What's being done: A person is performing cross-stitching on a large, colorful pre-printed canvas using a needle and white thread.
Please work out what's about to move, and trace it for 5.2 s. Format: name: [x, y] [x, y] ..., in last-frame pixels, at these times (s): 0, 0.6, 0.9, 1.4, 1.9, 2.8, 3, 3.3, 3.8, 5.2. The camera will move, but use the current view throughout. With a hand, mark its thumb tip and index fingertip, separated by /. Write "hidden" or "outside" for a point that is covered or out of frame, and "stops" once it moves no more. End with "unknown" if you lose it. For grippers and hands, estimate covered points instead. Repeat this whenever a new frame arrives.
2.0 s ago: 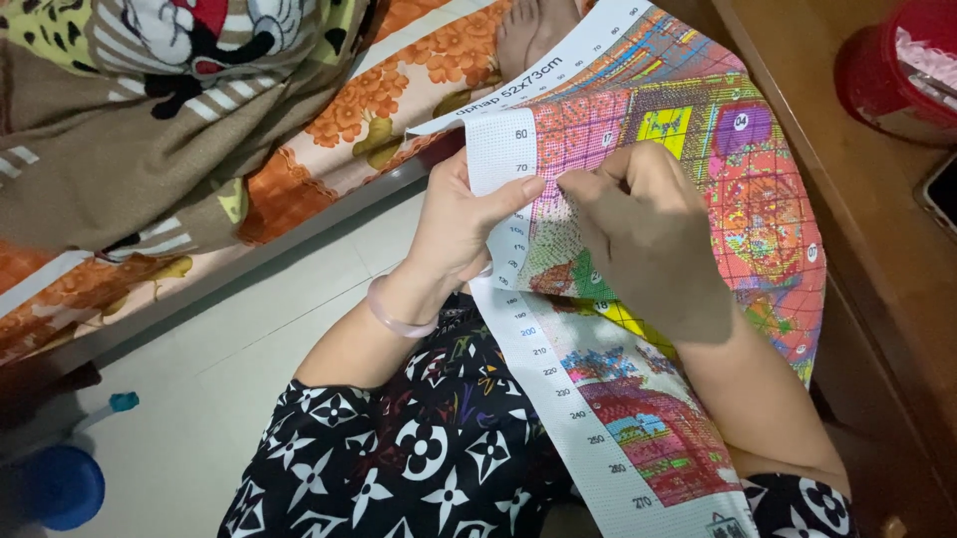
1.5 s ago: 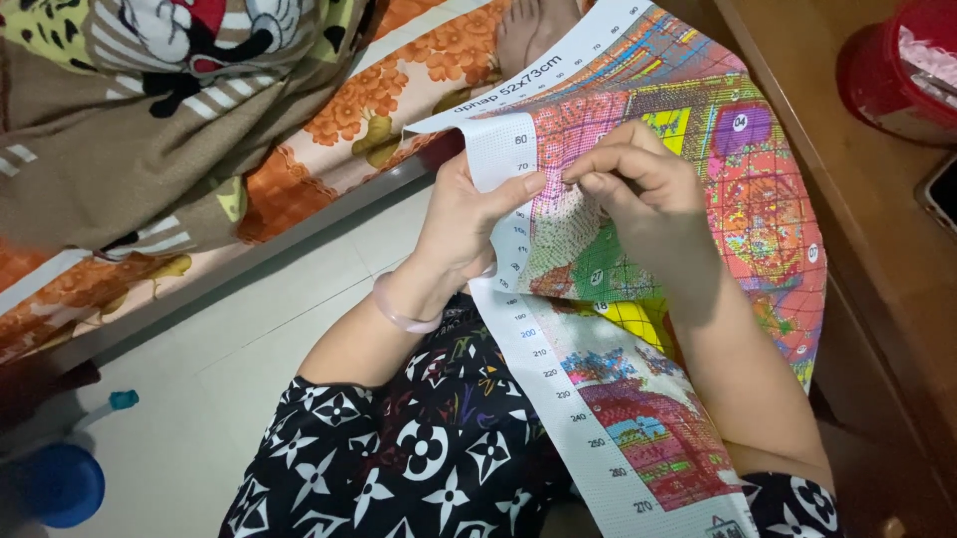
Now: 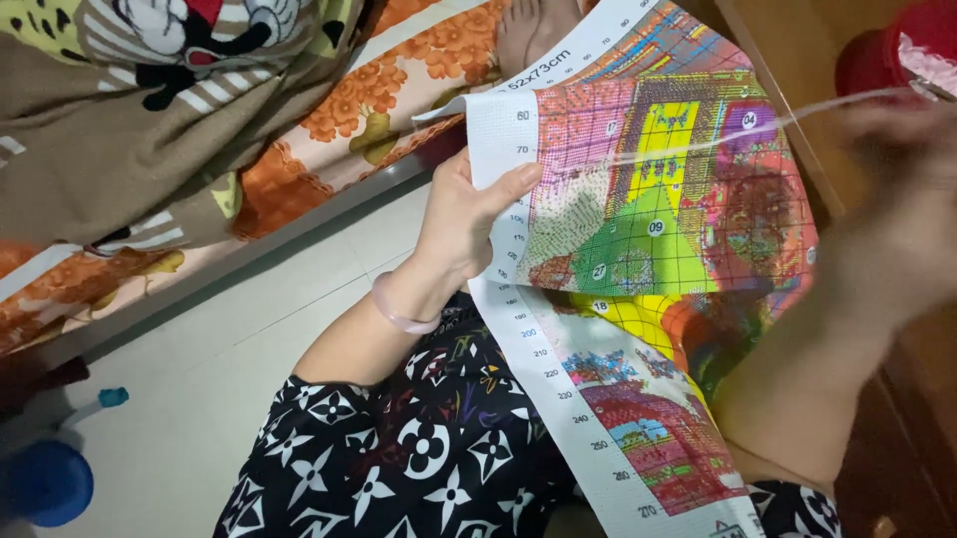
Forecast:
colorful printed cross-stitch canvas: [636, 266] [610, 278] [610, 282] [625, 278] [628, 280] [634, 267] [633, 265] [629, 275] [611, 283] [622, 280]
needle with white thread: [748, 131] [561, 175] [561, 180] [576, 184] [577, 184] [758, 150] [749, 135] [595, 195] [559, 184] [572, 184]
left hand: [538, 172]/[531, 136] [541, 176]/[530, 137] [540, 178]/[526, 135] [549, 179]/[531, 137] [564, 176]/[539, 156] [541, 176]/[529, 136] [534, 169]/[522, 132] [536, 172]/[524, 133] [540, 178]/[526, 135] [568, 175]/[537, 158]
right hand: outside/[869, 119] [583, 184]/[567, 174] [586, 192]/[566, 178] [591, 178]/[575, 176] [590, 176]/[577, 175] outside/[925, 176] [953, 143]/[903, 129] [614, 204]/[603, 204] [581, 188]/[564, 178] [582, 180]/[575, 180]

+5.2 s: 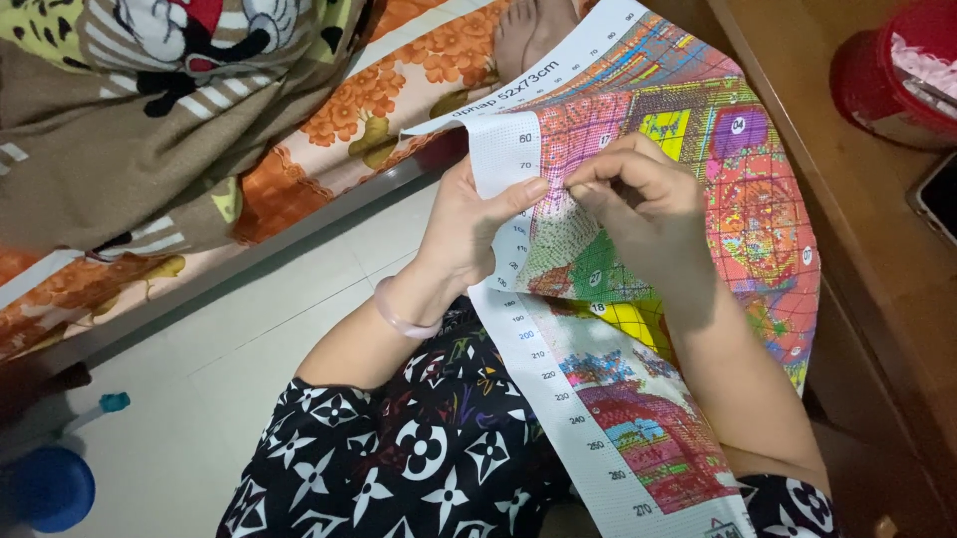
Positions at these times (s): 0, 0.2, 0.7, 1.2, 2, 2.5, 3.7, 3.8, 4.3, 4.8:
colorful printed cross-stitch canvas: [619, 281] [599, 293] [633, 269] [634, 268] [613, 280] [602, 284] [602, 286] [601, 291] [598, 297] [632, 265]
needle with white thread: [568, 187] [545, 188] [621, 181] [633, 178] [555, 185] [555, 186] [550, 188] [544, 186] [557, 184] [757, 147]
left hand: [564, 178]/[534, 161] [562, 180]/[537, 162] [537, 187]/[527, 148] [533, 175]/[523, 136] [540, 183]/[527, 144] [542, 188]/[528, 143] [564, 175]/[540, 160] [562, 178]/[539, 162] [554, 173]/[533, 162] [534, 175]/[530, 142]
right hand: [579, 182]/[571, 182] [563, 185]/[551, 182] [727, 175]/[705, 162] [716, 179]/[709, 156] [580, 196]/[565, 184] [581, 195]/[566, 187] [566, 182]/[562, 180] [564, 186]/[553, 182] [579, 176]/[560, 196] [922, 149]/[916, 110]

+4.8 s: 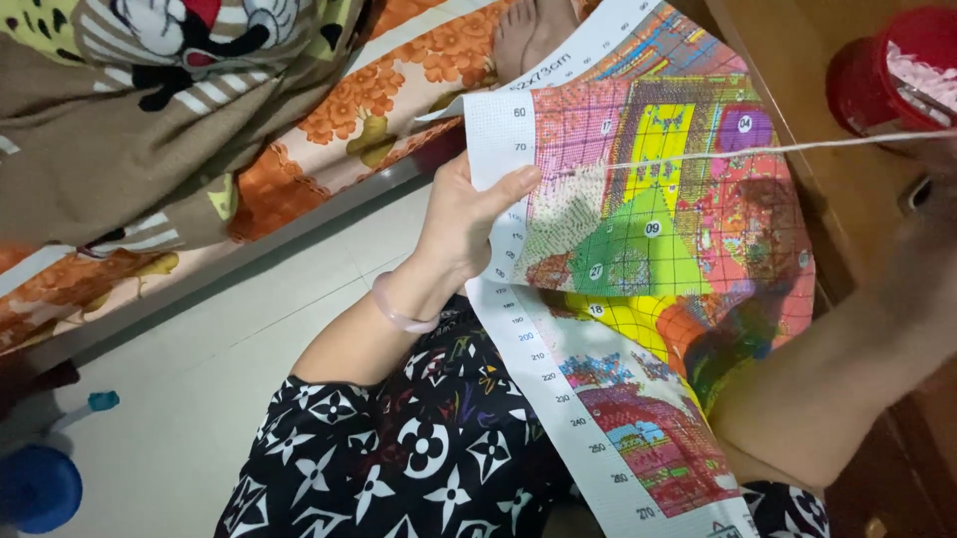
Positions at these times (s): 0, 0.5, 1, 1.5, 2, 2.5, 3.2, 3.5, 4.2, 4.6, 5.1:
colorful printed cross-stitch canvas: [632, 266] [602, 296] [609, 281] [612, 281] [628, 279] [601, 293] [634, 268] [635, 268] [606, 283] [606, 285] [622, 278]
needle with white thread: [755, 151] [558, 194] [558, 185] [566, 190] [571, 190] [546, 191] [716, 168] [775, 161] [556, 186] [556, 185] [570, 189]
left hand: [537, 175]/[532, 143] [554, 171]/[528, 161] [556, 173]/[529, 156] [559, 174]/[533, 154] [564, 177]/[541, 160] [565, 179]/[542, 163] [558, 170]/[528, 159] [561, 170]/[530, 154] stops
right hand: [916, 156]/[910, 118] [562, 201]/[554, 212] [591, 190]/[568, 185] [589, 181]/[569, 181] [586, 181]/[570, 182] [566, 184]/[554, 184] unknown

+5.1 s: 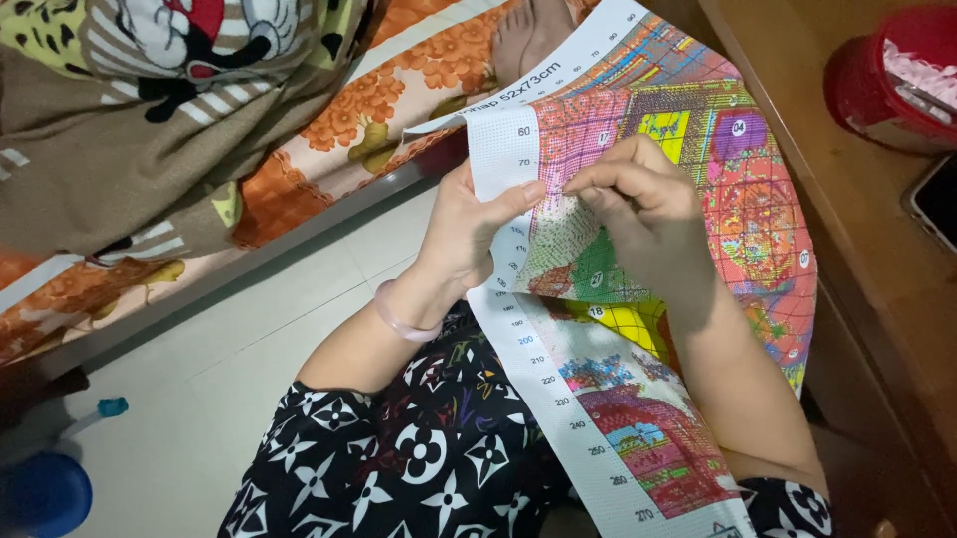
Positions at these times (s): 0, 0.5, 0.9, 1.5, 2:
colorful printed cross-stitch canvas: [621, 281] [602, 289] [618, 275] [633, 269] [607, 285]
needle with white thread: [567, 193] [544, 194] [576, 189] [733, 145] [552, 188]
left hand: [557, 181]/[532, 162] [562, 183]/[540, 168] [550, 178]/[537, 166] [533, 178]/[530, 147] [536, 190]/[527, 154]
right hand: [588, 178]/[569, 188] [570, 184]/[565, 174] [618, 183]/[612, 184] [935, 139]/[911, 142] [574, 198]/[563, 187]

